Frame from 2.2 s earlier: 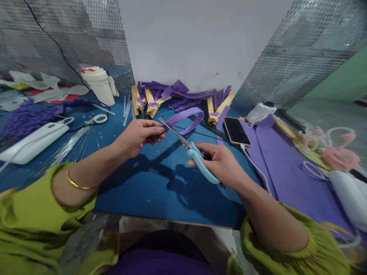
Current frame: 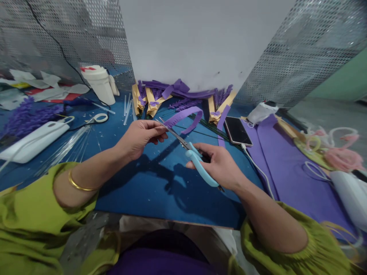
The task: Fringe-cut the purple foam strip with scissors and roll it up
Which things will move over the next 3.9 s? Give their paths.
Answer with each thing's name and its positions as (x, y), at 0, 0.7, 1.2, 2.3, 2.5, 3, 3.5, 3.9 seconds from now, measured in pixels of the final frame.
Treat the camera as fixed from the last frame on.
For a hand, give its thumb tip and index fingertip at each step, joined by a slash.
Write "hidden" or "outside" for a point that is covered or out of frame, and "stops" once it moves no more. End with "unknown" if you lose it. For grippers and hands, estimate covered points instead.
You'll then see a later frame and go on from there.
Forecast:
purple foam strip: (183, 113) (182, 112) (182, 113) (182, 112) (182, 112) (182, 114) (176, 108) (172, 113)
left hand: (170, 128)/(166, 134) (171, 129)/(167, 133) (170, 129)/(166, 132) (169, 128)/(166, 130) (169, 128)/(166, 130) (169, 126)/(166, 129) (155, 119)/(154, 122) (148, 121)/(145, 123)
right hand: (187, 165)/(188, 156) (187, 164)/(190, 162) (186, 163)/(190, 162) (188, 163)/(189, 160) (187, 164)/(190, 161) (187, 163)/(187, 158) (190, 168)/(190, 162) (200, 161)/(196, 151)

